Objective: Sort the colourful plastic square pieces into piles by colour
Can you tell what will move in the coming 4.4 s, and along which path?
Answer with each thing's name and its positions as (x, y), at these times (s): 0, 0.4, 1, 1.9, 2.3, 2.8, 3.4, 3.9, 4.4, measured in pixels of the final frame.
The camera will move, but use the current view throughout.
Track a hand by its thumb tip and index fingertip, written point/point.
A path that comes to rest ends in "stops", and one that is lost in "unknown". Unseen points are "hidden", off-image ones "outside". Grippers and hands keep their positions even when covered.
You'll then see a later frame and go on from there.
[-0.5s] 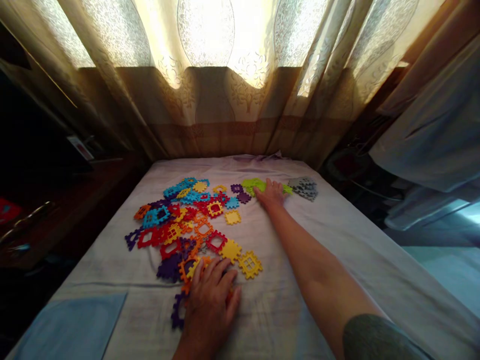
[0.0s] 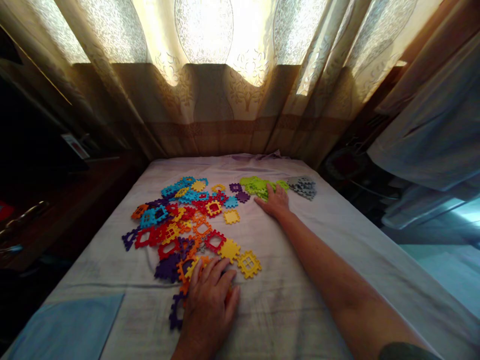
heap of mixed-colour plastic pieces: (186, 227) (186, 227) (186, 227) (186, 227) (189, 234) (187, 244) (192, 252) (201, 247) (193, 261)
left hand: (231, 287)/(236, 274) (230, 287)/(236, 274) (230, 286)/(236, 274) (230, 283)/(235, 270) (197, 269)/(203, 255) (152, 254)/(141, 243) (142, 234)/(129, 225) (175, 215)/(177, 211) (218, 336)/(210, 280)
right hand: (256, 198)/(268, 185) (253, 188)/(265, 177) (262, 182)/(270, 177) (225, 214)/(226, 202) (215, 193)/(216, 194) (165, 202)/(173, 192) (212, 238)/(209, 226) (231, 220)/(229, 212) (262, 256)/(258, 242)

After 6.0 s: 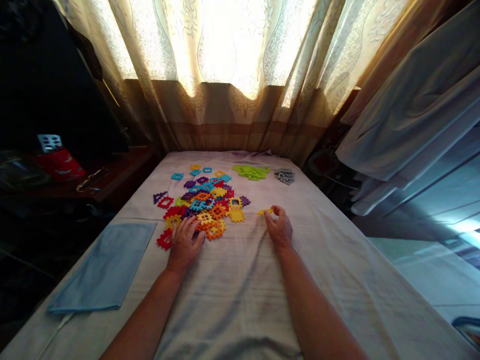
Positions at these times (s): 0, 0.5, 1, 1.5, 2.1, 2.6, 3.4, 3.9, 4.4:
solid yellow square: (237, 215) (237, 215) (237, 215) (237, 215) (243, 213) (267, 214) stops
right hand: (266, 211)/(272, 207) (267, 216)/(270, 210) (239, 226)/(237, 216) (242, 232)/(239, 222) (242, 216)/(241, 217) (274, 208)/(276, 205) (242, 217)/(239, 206) (237, 218)/(233, 207) (237, 216)/(236, 215)

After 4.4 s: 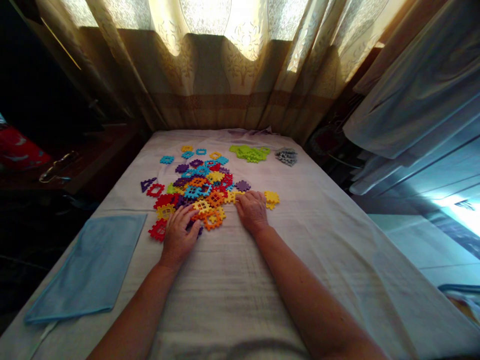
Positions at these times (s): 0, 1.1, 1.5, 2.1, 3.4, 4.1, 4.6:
yellow open-frame square: (241, 195) (261, 190) (264, 195) (264, 195) (264, 195) hidden hidden
yellow toothed square: (229, 197) (229, 197) (229, 197) (230, 199) (273, 189) stops
left hand: (197, 221)/(198, 212) (197, 221)/(199, 212) (197, 221)/(199, 212) (198, 221)/(199, 213) (198, 221)/(199, 213) (203, 225)/(207, 219) (205, 227)/(206, 225)
right hand: (237, 202)/(235, 201) (258, 196)/(254, 196) (231, 208)/(229, 199) (233, 205)/(234, 200) (274, 192)/(279, 187) (237, 201)/(233, 202) (225, 220)/(217, 213)

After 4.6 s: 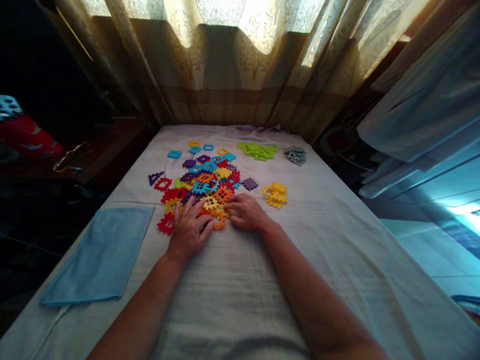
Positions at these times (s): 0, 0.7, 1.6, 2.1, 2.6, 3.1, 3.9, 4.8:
yellow perforated square: (224, 212) (228, 213) (281, 193) (282, 195) (282, 195) (282, 195) hidden hidden
yellow window-pattern square: (211, 202) (211, 202) (211, 202) (211, 202) (211, 202) (216, 207) (280, 182) (277, 190)
left hand: (211, 222)/(213, 220) (208, 219)/(208, 223) (207, 218)/(207, 222) (210, 221)/(211, 223) (212, 223)/(213, 223) (211, 221)/(212, 223) (209, 221)/(210, 222) (170, 210)/(166, 203)
right hand: (231, 216)/(223, 209) (232, 221)/(233, 215) (283, 198)/(286, 191) (239, 199)/(235, 198) (221, 215)/(218, 208) (219, 215)/(219, 209) (288, 176)/(285, 181) (293, 181)/(290, 184)

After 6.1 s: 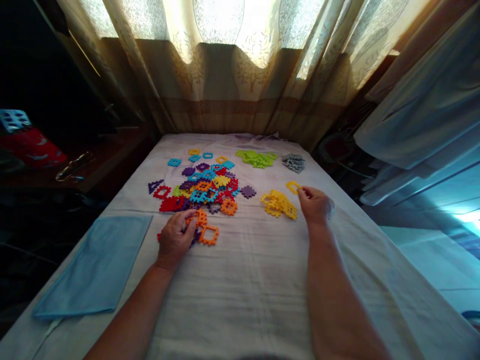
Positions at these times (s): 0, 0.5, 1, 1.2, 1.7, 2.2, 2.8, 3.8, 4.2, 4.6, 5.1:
heap of mixed-colour plastic pieces: (201, 191) (205, 192) (206, 198) (206, 200) stops
yellow cut-out square: (294, 188) (291, 202) hidden hidden hidden hidden hidden hidden hidden hidden hidden
yellow patterned square: hidden hidden hidden hidden hidden hidden (218, 215) (221, 214) (278, 184) (285, 198) hidden
left hand: (193, 219)/(194, 213) (212, 198)/(206, 183) (222, 226)/(224, 208) (218, 231)/(224, 219) (183, 223)/(185, 219) (188, 223)/(192, 217) (209, 239)/(209, 223) (208, 237)/(207, 224) (206, 236)/(207, 227) (205, 233)/(205, 231) (204, 233)/(204, 234)
right hand: (298, 190)/(297, 189) (300, 201)/(295, 198) (295, 194)/(290, 192) (289, 190)/(284, 188) (215, 219)/(207, 210) (227, 213)/(229, 215) (226, 219)/(225, 219) (227, 211)/(227, 212) (284, 187)/(283, 186) (295, 197)/(292, 194) (255, 198)/(248, 196)

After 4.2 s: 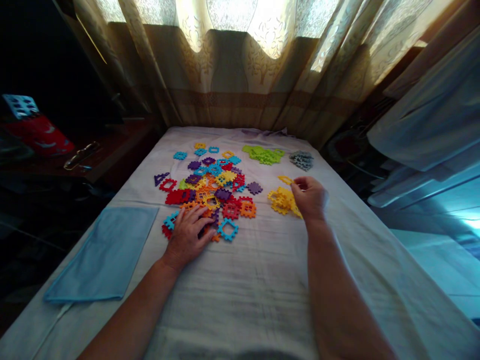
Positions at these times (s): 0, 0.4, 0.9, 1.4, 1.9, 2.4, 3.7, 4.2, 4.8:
yellow patterned square: (287, 181) (293, 196) hidden hidden hidden hidden hidden hidden hidden
yellow toothed frame piece: (209, 200) (209, 200) (209, 200) (209, 201) (253, 186) (290, 194) hidden hidden hidden
yellow lattice square: hidden hidden hidden hidden hidden (200, 182) (200, 182) (196, 176) (263, 192)
left hand: (212, 230)/(213, 222) (211, 227)/(211, 226) (210, 228)/(209, 228) (209, 225)/(210, 227) (208, 223)/(209, 226) (206, 223)/(207, 224) (194, 186)/(187, 183) (193, 173)/(188, 181) (247, 196)/(245, 201)
right hand: (293, 184)/(292, 184) (303, 195)/(300, 192) (262, 195)/(255, 192) (213, 209)/(209, 205) (257, 189)/(255, 187) (294, 196)/(293, 197) (291, 187)/(286, 188) (287, 185)/(282, 184) (265, 193)/(259, 193)

